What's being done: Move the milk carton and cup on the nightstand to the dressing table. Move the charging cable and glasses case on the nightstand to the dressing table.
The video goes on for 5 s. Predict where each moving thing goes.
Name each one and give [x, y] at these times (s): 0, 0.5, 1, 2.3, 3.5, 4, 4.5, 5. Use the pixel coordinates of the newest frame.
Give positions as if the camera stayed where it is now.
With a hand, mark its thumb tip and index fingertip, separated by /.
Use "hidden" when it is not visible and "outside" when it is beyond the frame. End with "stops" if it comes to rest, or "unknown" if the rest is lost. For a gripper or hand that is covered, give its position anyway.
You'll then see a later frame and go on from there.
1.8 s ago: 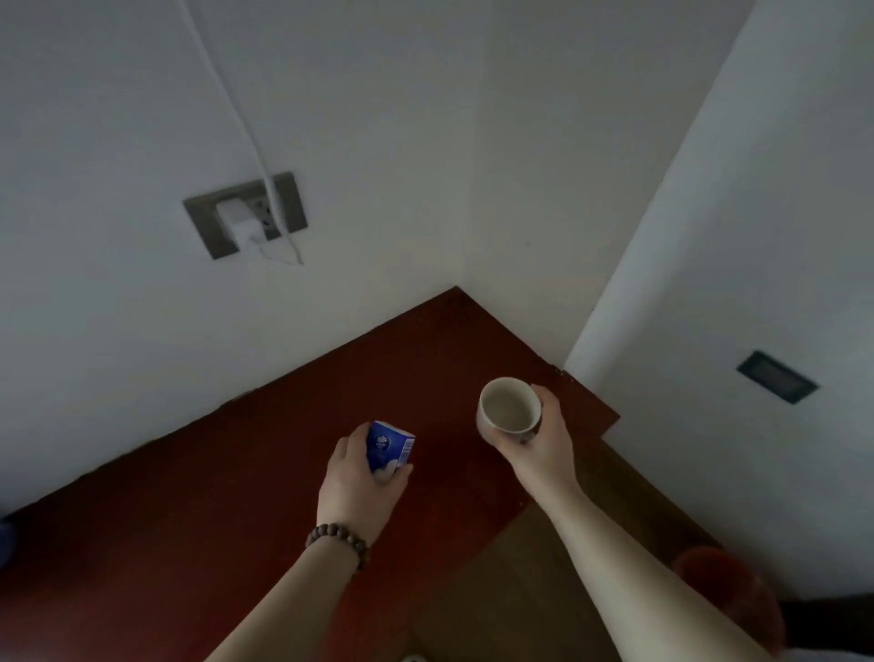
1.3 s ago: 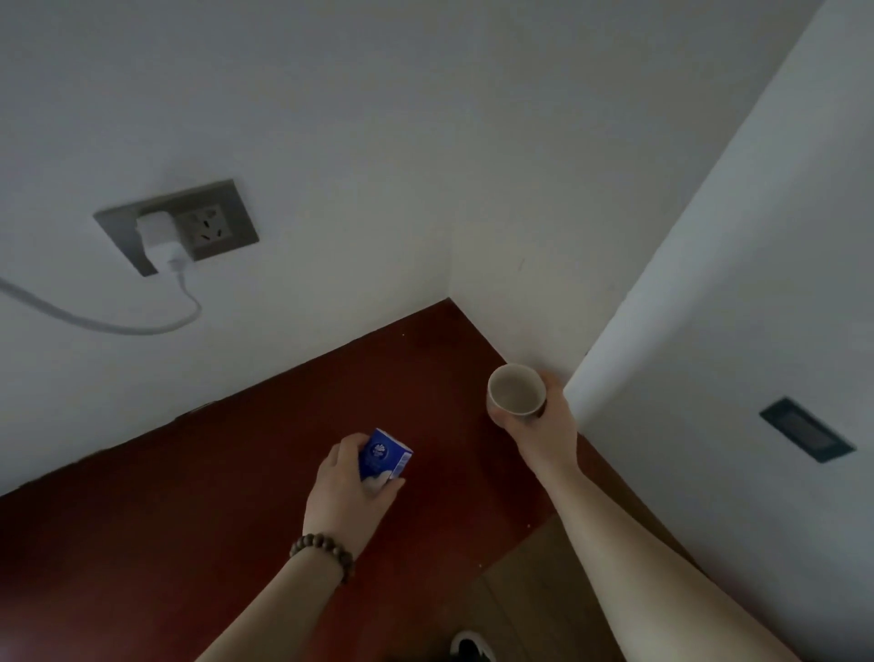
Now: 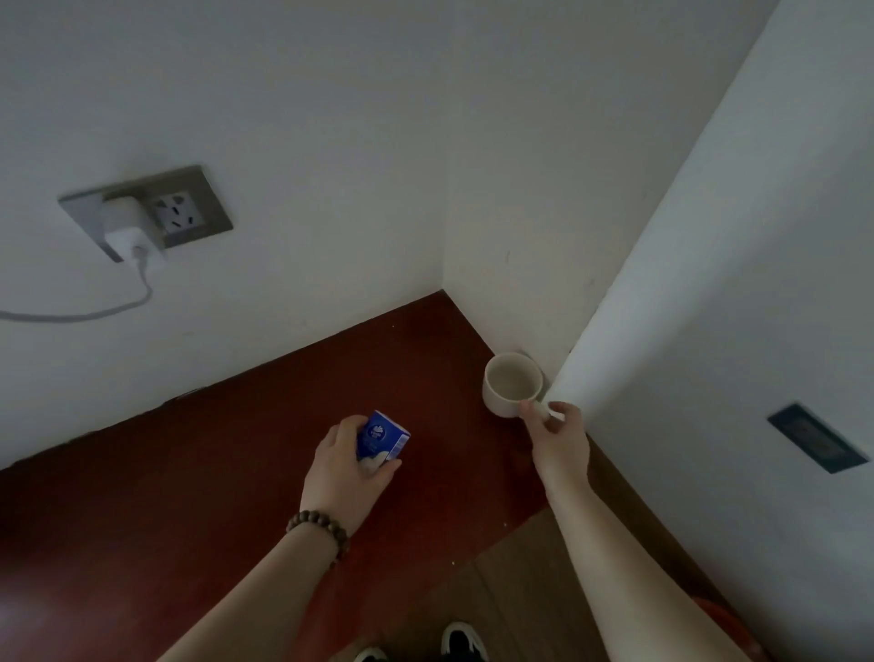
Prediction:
small blue and white carton: [381, 441] [369, 414] [354, 396] [359, 328] [314, 385] hidden hidden hidden
left hand: [400, 457]/[368, 415] [369, 427]/[365, 385] [360, 422]/[343, 388] [387, 378]/[367, 336] outside unknown
right hand: [523, 399]/[541, 406] [400, 455]/[432, 402] [397, 454]/[430, 407] [397, 457]/[431, 414] outside/[76, 650] outside unknown

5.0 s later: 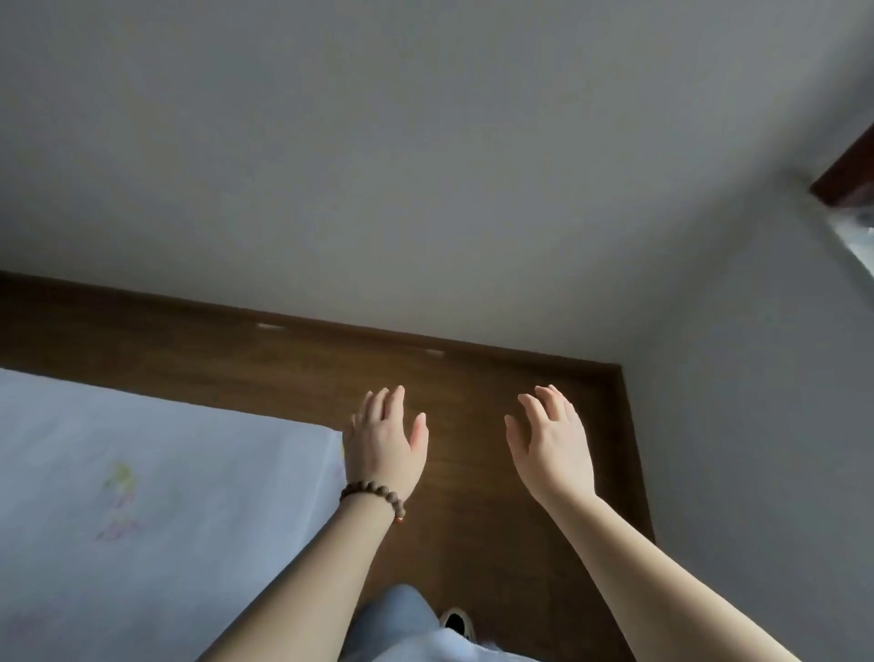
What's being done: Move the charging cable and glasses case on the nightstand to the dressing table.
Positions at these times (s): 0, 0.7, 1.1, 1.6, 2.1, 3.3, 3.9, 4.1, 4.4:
left hand: [418, 415]/[399, 391] [256, 226]/[234, 223] [134, 220]/[109, 228] outside outside outside outside unknown
right hand: [513, 417]/[523, 399] [305, 204]/[308, 198] [185, 188]/[186, 185] [7, 143]/[9, 145] outside outside outside unknown

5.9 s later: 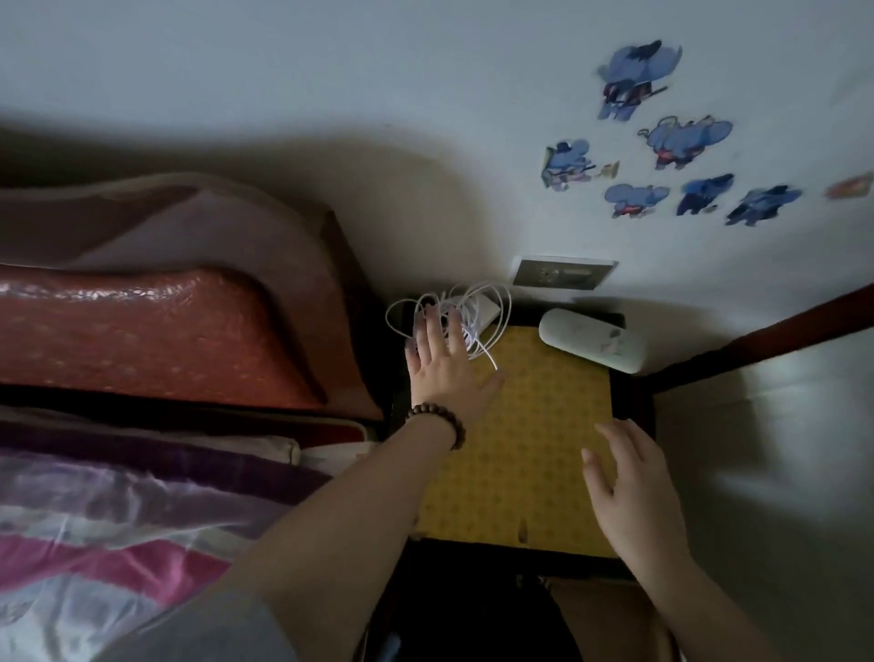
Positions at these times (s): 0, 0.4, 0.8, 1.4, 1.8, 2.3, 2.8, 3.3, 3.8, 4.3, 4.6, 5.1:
white charging cable with plug: [462, 315] [463, 318] [491, 370] [502, 372] [488, 371] [387, 420] outside outside hidden hidden hidden hidden
pale green glasses case: [591, 340] [591, 340] [591, 340] [587, 334] [572, 341] [504, 358] [339, 573] outside hidden hidden hidden hidden
left hand: [505, 364]/[447, 306] [498, 346]/[433, 297] [496, 402]/[471, 343] [526, 386]/[492, 343] [501, 386]/[477, 347] [407, 448]/[356, 392] outside unknown
right hand: [586, 457]/[596, 431] [552, 410]/[559, 385] [576, 422]/[580, 396] [567, 357]/[596, 306] [564, 358]/[586, 313] [505, 400]/[528, 317] [359, 655]/[323, 513] outside unknown

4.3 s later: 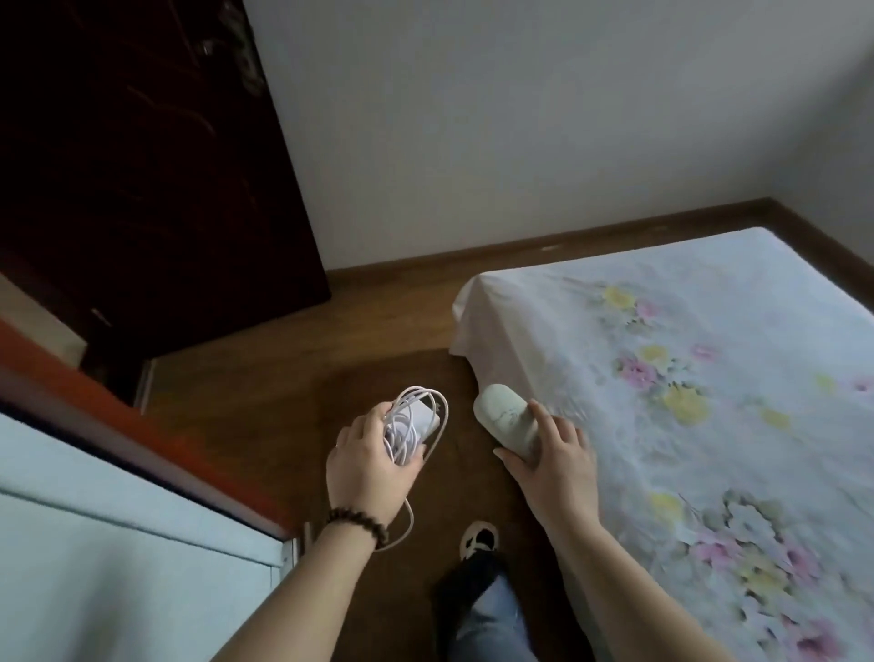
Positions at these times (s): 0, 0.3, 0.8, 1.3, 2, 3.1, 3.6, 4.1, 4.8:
white charging cable with plug: [410, 424] [405, 302] [393, 191] [388, 120] [497, 93] [673, 66] [767, 76] outside outside
pale green glasses case: [509, 420] [483, 295] [452, 186] [433, 130] [530, 117] [685, 88] [783, 102] outside outside
left hand: [420, 448]/[391, 409] [413, 318]/[390, 290] [401, 207]/[382, 179] [390, 130]/[379, 111] [497, 100]/[495, 86] [671, 71]/[674, 61] [766, 77]/[770, 73] outside outside
right hand: [499, 446]/[532, 398] [476, 312]/[500, 281] [450, 200]/[466, 176] [428, 141]/[448, 125] [520, 126]/[545, 118] [674, 95]/[699, 92] [770, 108]/[799, 106] outside outside

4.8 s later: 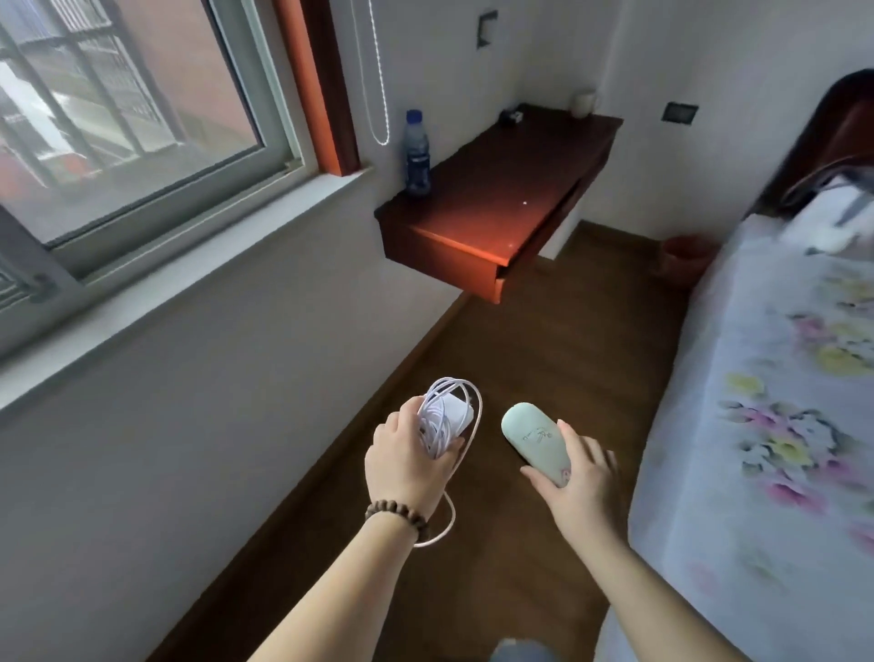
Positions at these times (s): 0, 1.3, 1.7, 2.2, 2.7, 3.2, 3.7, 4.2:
white charging cable with plug: [444, 419] [550, 156] [503, 156] [469, 159] [469, 147] [465, 156] [466, 144] [461, 154]
pale green glasses case: [538, 442] [606, 165] [550, 143] [522, 130] [511, 137] [488, 144] [492, 136] [492, 125]
left hand: [459, 434]/[424, 396] [559, 161]/[537, 150] [510, 161]/[490, 149] [475, 162]/[460, 149] [487, 152]/[458, 136] [500, 170]/[475, 158] [490, 156]/[464, 140] [490, 162]/[466, 149]
right hand: [523, 469]/[559, 424] [599, 176]/[616, 157] [548, 152]/[556, 133] [524, 136]/[520, 121] [514, 142]/[502, 127] [492, 150]/[475, 136] [497, 152]/[484, 136] [493, 138]/[485, 127]

